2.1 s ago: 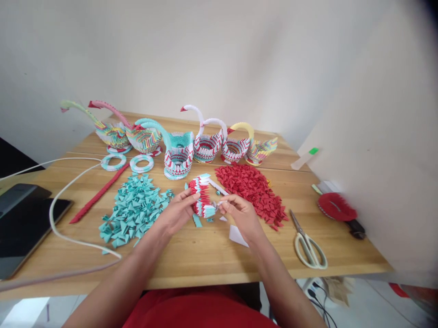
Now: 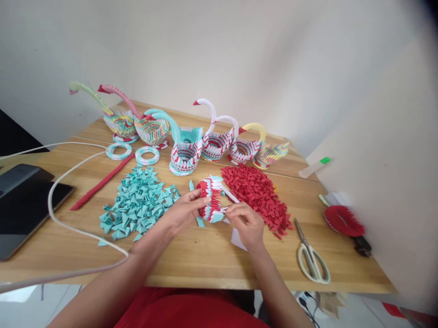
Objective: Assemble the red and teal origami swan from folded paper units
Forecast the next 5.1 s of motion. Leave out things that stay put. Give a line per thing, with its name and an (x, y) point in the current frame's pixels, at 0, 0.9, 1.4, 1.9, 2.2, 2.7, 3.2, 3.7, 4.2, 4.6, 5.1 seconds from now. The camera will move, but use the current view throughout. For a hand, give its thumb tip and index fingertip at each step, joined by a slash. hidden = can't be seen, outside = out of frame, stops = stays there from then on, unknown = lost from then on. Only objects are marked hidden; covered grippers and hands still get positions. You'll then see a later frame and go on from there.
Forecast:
left hand: (215, 199)/(216, 193) (214, 201)/(216, 195) (217, 204)/(218, 197) (217, 204)/(219, 197) (218, 204)/(219, 198) (217, 206)/(217, 198) (218, 205)/(216, 198) (219, 206)/(218, 196) (220, 209)/(217, 194) stops
right hand: (229, 213)/(229, 217) (222, 213)/(220, 209) (222, 216)/(222, 214) (224, 215)/(227, 215) (223, 215)/(228, 216) (223, 214)/(227, 215) (223, 213)/(226, 216) (223, 212)/(224, 214) (224, 212)/(226, 215) (225, 211)/(227, 215) (222, 211)/(224, 213)

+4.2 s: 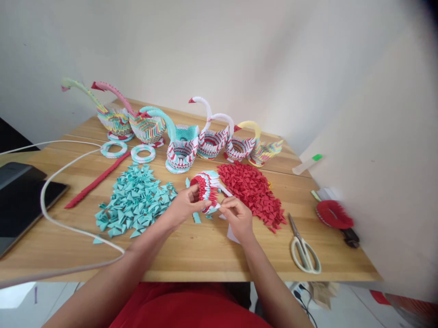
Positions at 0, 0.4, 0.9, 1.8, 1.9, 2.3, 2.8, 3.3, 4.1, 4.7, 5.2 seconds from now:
white folded paper unit: hidden hidden hidden hidden hidden hidden (251, 210) (233, 201) (230, 198) (221, 201) (221, 199)
left hand: (215, 204)/(212, 190) (215, 204)/(213, 191) (216, 206)/(212, 195) (212, 199)/(207, 187) (213, 200)/(208, 187) (213, 199)/(208, 187) (211, 195)/(207, 186) (212, 195)/(210, 188) (213, 198)/(214, 191) stops
right hand: (220, 207)/(222, 210) (221, 206)/(223, 210) (217, 206)/(219, 208) (252, 209)/(247, 206) (251, 215)/(247, 211) (248, 214)/(241, 206) (253, 211)/(246, 204) (235, 200)/(231, 198) (232, 197)/(230, 195) (225, 199)/(223, 200) (224, 199)/(222, 200)

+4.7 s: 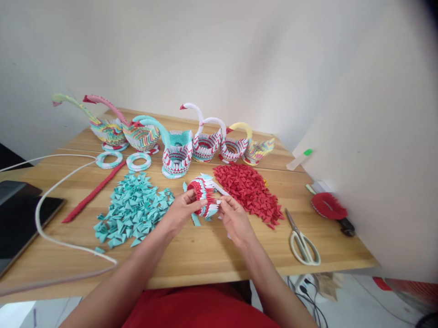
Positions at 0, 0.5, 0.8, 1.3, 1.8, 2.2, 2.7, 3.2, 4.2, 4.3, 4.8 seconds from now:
right hand: (221, 201)/(220, 201) (220, 200)/(219, 201) (220, 201)/(220, 203) (219, 200)/(220, 203) (217, 203)/(219, 203) (219, 203)/(220, 206) (217, 201)/(219, 192) (211, 201)/(211, 204) (214, 201)/(214, 206) (212, 201)/(212, 205) (247, 201)/(242, 198)

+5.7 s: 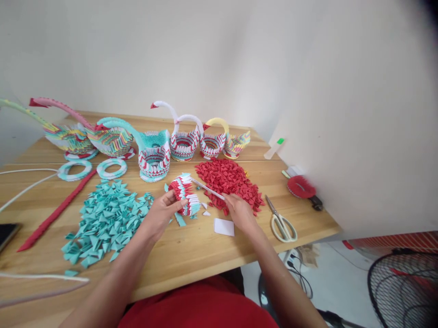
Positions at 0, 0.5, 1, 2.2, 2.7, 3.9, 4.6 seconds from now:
white folded paper unit: hidden hidden (232, 199) (210, 196) (204, 199) (201, 203) (195, 201)
left hand: (189, 200)/(188, 192) (190, 201)/(188, 193) (191, 201)/(189, 193) (188, 198)/(190, 198) (189, 199)/(190, 199) (191, 202)/(193, 203) (190, 199)/(189, 203)

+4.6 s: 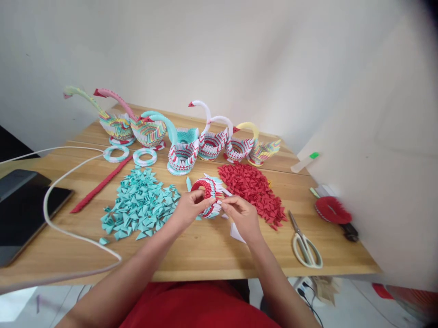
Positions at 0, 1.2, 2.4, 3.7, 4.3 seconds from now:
left hand: (218, 199)/(213, 202) (218, 201)/(212, 201) (214, 197)/(212, 197) (210, 192)/(211, 187) (212, 193)/(213, 187)
right hand: (223, 204)/(222, 204) (261, 194)/(255, 190) (264, 211)/(260, 206) (262, 212)/(258, 206) (246, 211)/(242, 202)

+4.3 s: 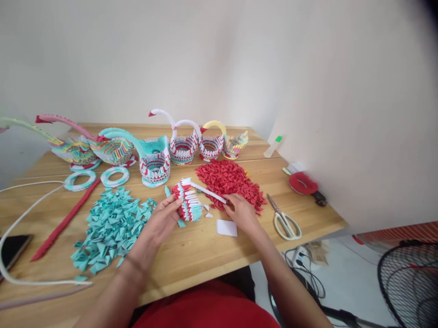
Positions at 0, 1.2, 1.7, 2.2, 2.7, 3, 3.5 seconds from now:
white folded paper unit: hidden hidden hidden (224, 205) (215, 202) (207, 202) (207, 200)
left hand: (185, 198)/(187, 191) (177, 195)/(180, 188) (178, 195)/(180, 188) (180, 196)/(183, 190) (189, 202)/(192, 199) (191, 206)/(191, 206) (196, 210)/(192, 213)
right hand: (227, 205)/(222, 197) (226, 204)/(224, 203) (233, 207)/(224, 202) (226, 205)/(222, 206) (215, 200)/(216, 201) (211, 199)/(212, 201) (210, 198)/(212, 203)

